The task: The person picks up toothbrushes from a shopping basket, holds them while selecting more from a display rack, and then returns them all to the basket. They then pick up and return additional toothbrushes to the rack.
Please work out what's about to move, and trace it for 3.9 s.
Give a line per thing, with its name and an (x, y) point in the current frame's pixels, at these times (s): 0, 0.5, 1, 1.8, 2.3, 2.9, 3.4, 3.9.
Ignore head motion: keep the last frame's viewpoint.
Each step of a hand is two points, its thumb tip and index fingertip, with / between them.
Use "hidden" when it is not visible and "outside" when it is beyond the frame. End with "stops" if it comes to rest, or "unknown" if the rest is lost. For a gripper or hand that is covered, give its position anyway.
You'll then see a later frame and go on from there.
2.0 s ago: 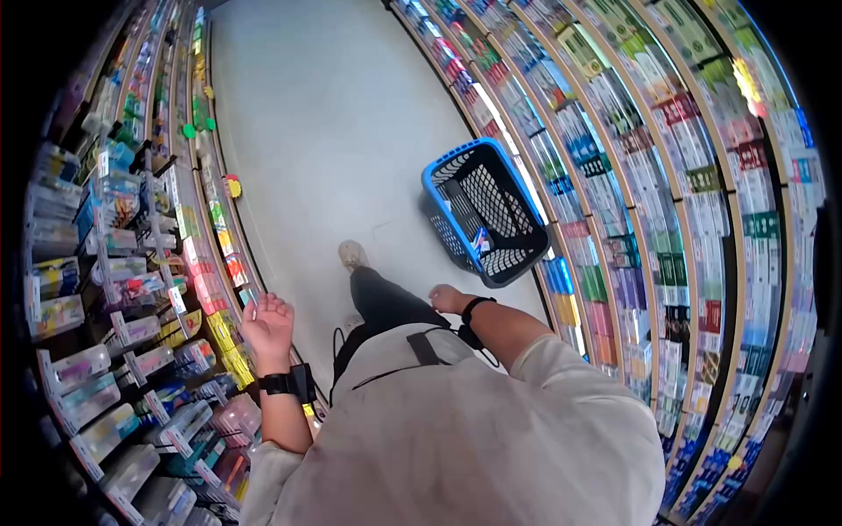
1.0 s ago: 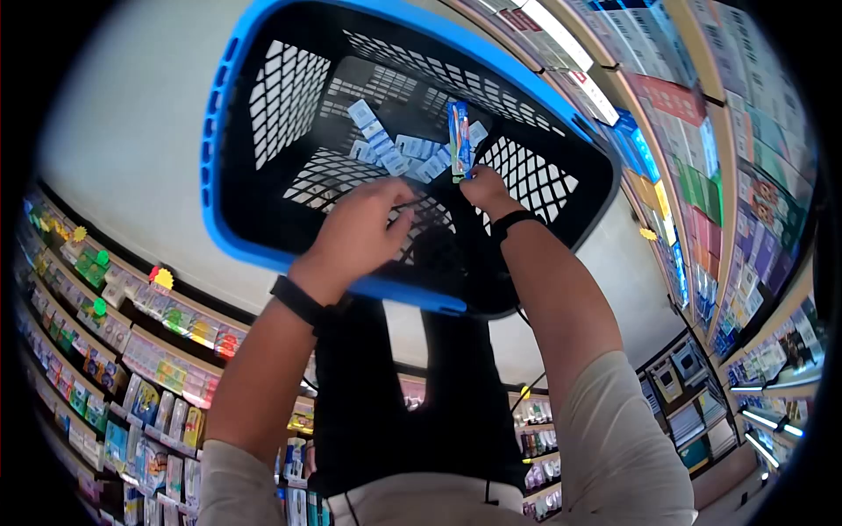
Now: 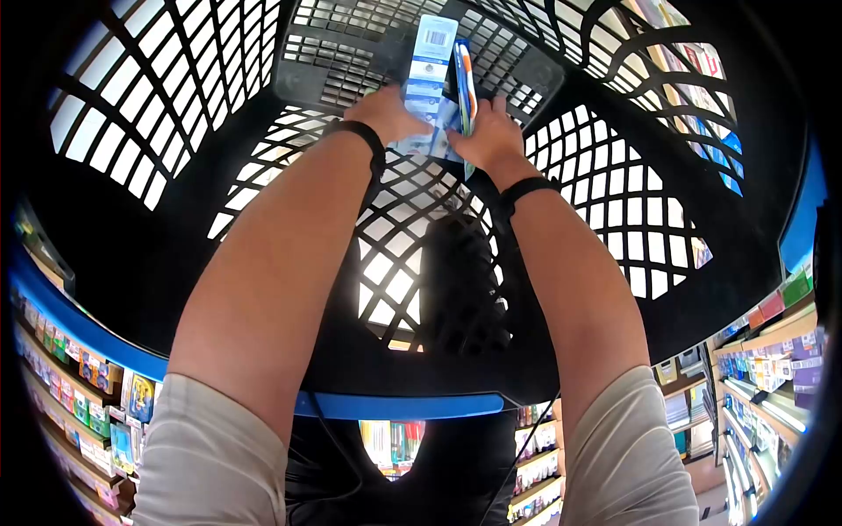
bunch of blue toothbrush packs: (460, 99) (445, 109) (446, 156) outside hidden hidden outside outside
blue pack with orange toothbrush: (429, 72) (416, 83) (410, 117) hidden hidden hidden outside outside
left hand: (427, 129)/(400, 108) (420, 144)/(419, 124) (425, 193)/(431, 165) unknown
right hand: (453, 136)/(480, 119) (440, 152)/(446, 131) (444, 209)/(445, 175) outside unknown

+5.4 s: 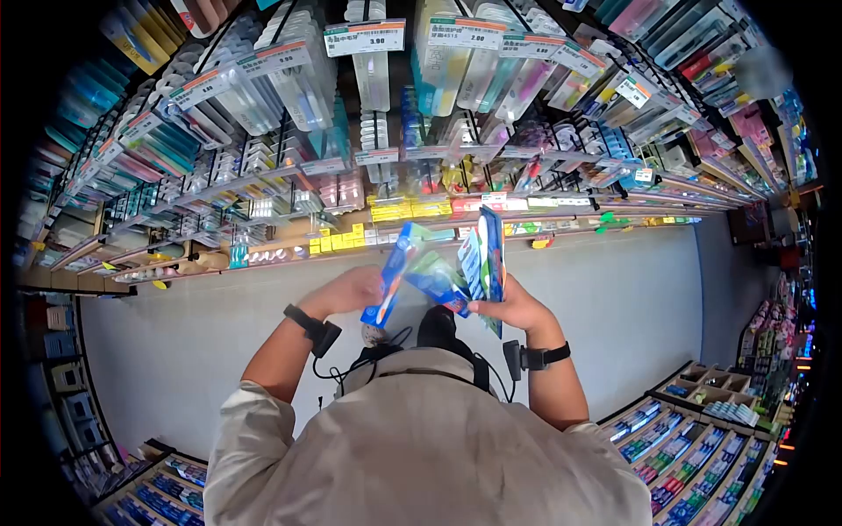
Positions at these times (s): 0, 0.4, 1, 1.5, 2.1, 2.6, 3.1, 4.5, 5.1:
bunch of blue toothbrush packs: (484, 263) (556, 221) (565, 198) (576, 206) (565, 197) (538, 191) (474, 178) (551, 195) (552, 190)
blue pack with orange toothbrush: (393, 274) (408, 198) (416, 192) (419, 182) (419, 187) hidden hidden hidden hidden
blue pack with green toothbrush: (438, 280) (524, 234) (536, 208) (548, 212) (536, 205) (508, 206) (425, 200) (414, 175) (425, 185)
left hand: (381, 301)/(389, 287) (414, 218)/(409, 206) (422, 207)/(420, 197) (418, 189)/(418, 190) (413, 188)/(418, 196) (428, 178)/(419, 176) (436, 201)/(444, 202) (412, 172)/(411, 172) (416, 164)/(418, 170)
right hand: (471, 309)/(464, 275) (548, 255)/(544, 227) (562, 226)/(555, 207) (569, 232)/(564, 215) (558, 223)/(553, 209) (540, 226)/(528, 197) (473, 215)/(461, 190) (543, 228)/(543, 219) (549, 222)/(543, 206)

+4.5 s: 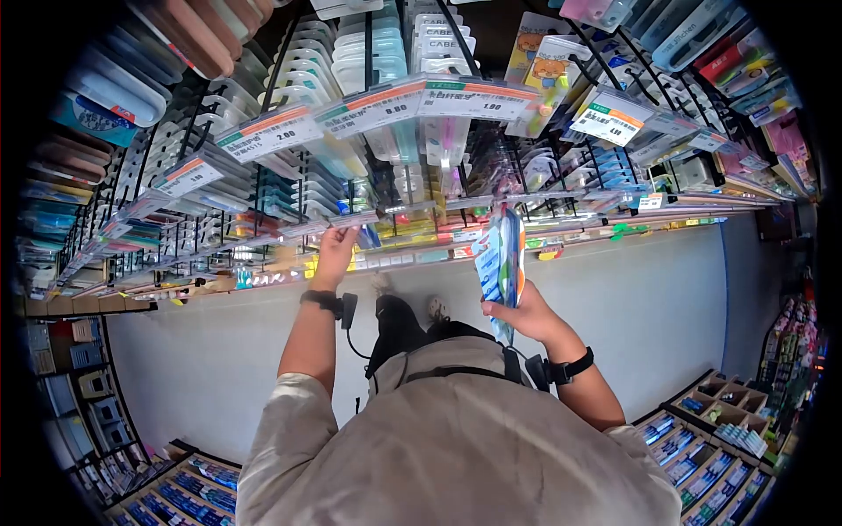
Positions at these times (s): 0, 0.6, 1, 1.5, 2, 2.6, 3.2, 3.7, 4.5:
bunch of blue toothbrush packs: (501, 263) (499, 260) (481, 253) (441, 262) (419, 247) (418, 258) (466, 267) (476, 278) (483, 270)
blue pack with green toothbrush: (360, 230) (361, 249) (364, 215) hidden hidden hidden hidden hidden hidden
blue pack with green toothbrush: (488, 260) (485, 258) (465, 253) (425, 265) (360, 300) (370, 300) (352, 262) (359, 242) (372, 238)
left hand: (356, 227)/(358, 227) (349, 228)/(354, 233) (356, 201)/(361, 199) (403, 286)/(410, 267) (343, 288)/(350, 275) (348, 274)/(380, 266) (349, 263)/(357, 258) (356, 239)/(363, 231) (361, 229)/(367, 229)
right hand: (485, 308)/(489, 294) (487, 305)/(485, 283) (474, 301)/(473, 275) (449, 307)/(432, 267) (412, 289)/(402, 275) (415, 300)/(406, 284) (447, 303)/(443, 284) (457, 314)/(454, 297) (475, 309)/(469, 296)

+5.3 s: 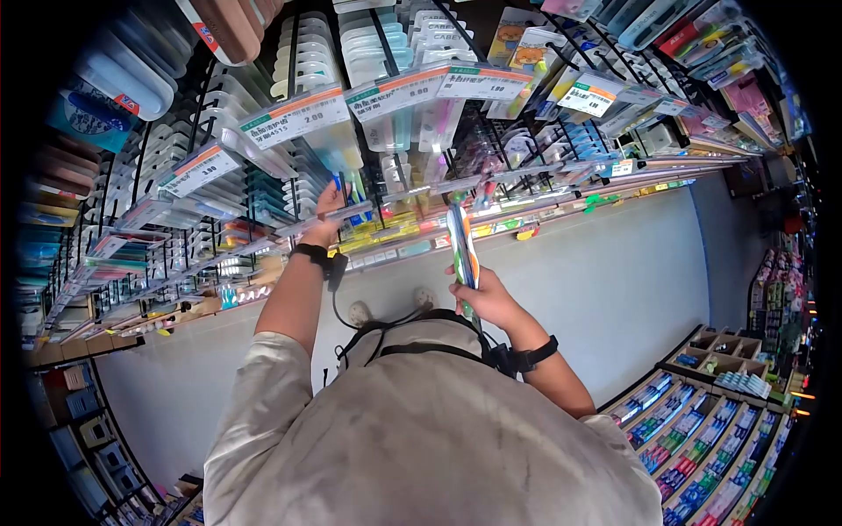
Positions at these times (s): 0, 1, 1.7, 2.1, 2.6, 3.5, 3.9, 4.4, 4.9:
bunch of blue toothbrush packs: (463, 250) (381, 264) (404, 248) (426, 219) (407, 212) (461, 201) (445, 214) (462, 238) (486, 234)
blue pack with green toothbrush: hidden (380, 266) (316, 271) (341, 261) (381, 268) (344, 237) (346, 237) (331, 232) (360, 245)
left hand: (348, 184)/(352, 185) (382, 273)/(377, 261) (305, 278)/(304, 264) (315, 273)/(327, 257) (358, 280)/(346, 266) (345, 236)/(345, 232) (347, 230)/(345, 226) (337, 217)/(334, 211) (349, 231)/(352, 233)
right hand: (454, 289)/(448, 275) (391, 297)/(398, 291) (414, 286)/(399, 253) (391, 258)/(390, 245) (399, 252)/(395, 236) (459, 235)/(451, 211) (442, 250)/(433, 229) (465, 273)/(452, 250) (485, 267)/(477, 247)

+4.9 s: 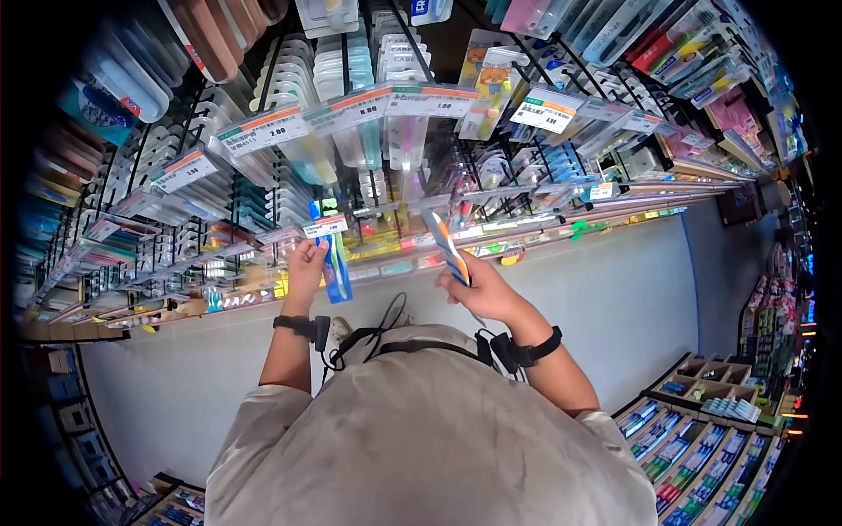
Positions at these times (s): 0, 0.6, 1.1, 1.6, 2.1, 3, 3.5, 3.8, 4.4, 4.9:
bunch of blue toothbrush packs: (447, 250) (417, 257) (418, 260) (414, 252) (369, 281) (316, 299) (318, 240) (322, 242) (335, 257) (331, 228)
blue pack with green toothbrush: (333, 256) (334, 240) (324, 243) (329, 217) hidden hidden hidden hidden hidden hidden
left hand: (323, 242)/(327, 244) (324, 230)/(330, 231) (317, 232)/(321, 235) (321, 207)/(327, 206) (350, 279)/(358, 263) (318, 286)/(324, 271) (316, 238)/(325, 234) (319, 234)/(328, 235) (320, 236)/(325, 232) (322, 223)/(325, 216)
right hand: (445, 282)/(439, 262) (411, 291)/(407, 269) (414, 299)/(409, 278) (410, 287)/(406, 267) (372, 297)/(363, 283) (349, 294)/(311, 283) (414, 307)/(407, 294) (423, 331)/(417, 318) (438, 336)/(435, 326) (454, 313)/(449, 304)

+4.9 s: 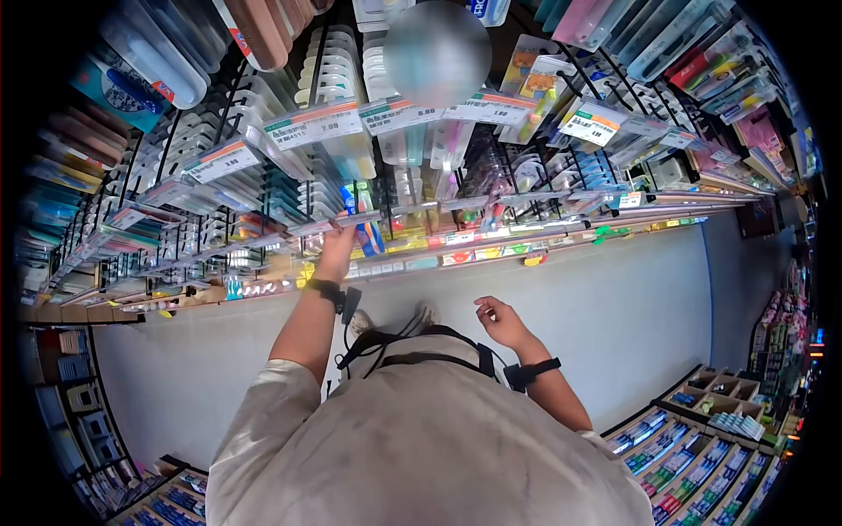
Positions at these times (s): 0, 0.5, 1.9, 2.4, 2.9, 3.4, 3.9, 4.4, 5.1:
left hand: (355, 217)/(358, 211) (331, 314)/(334, 308) unknown
right hand: (483, 314)/(479, 304) (440, 296)/(437, 288) (216, 439)/(216, 437) (153, 371)/(154, 369) (177, 339)/(184, 333) (227, 437)/(238, 434) (315, 525)/(311, 522) (302, 524)/(301, 520) (416, 518)/(415, 515)

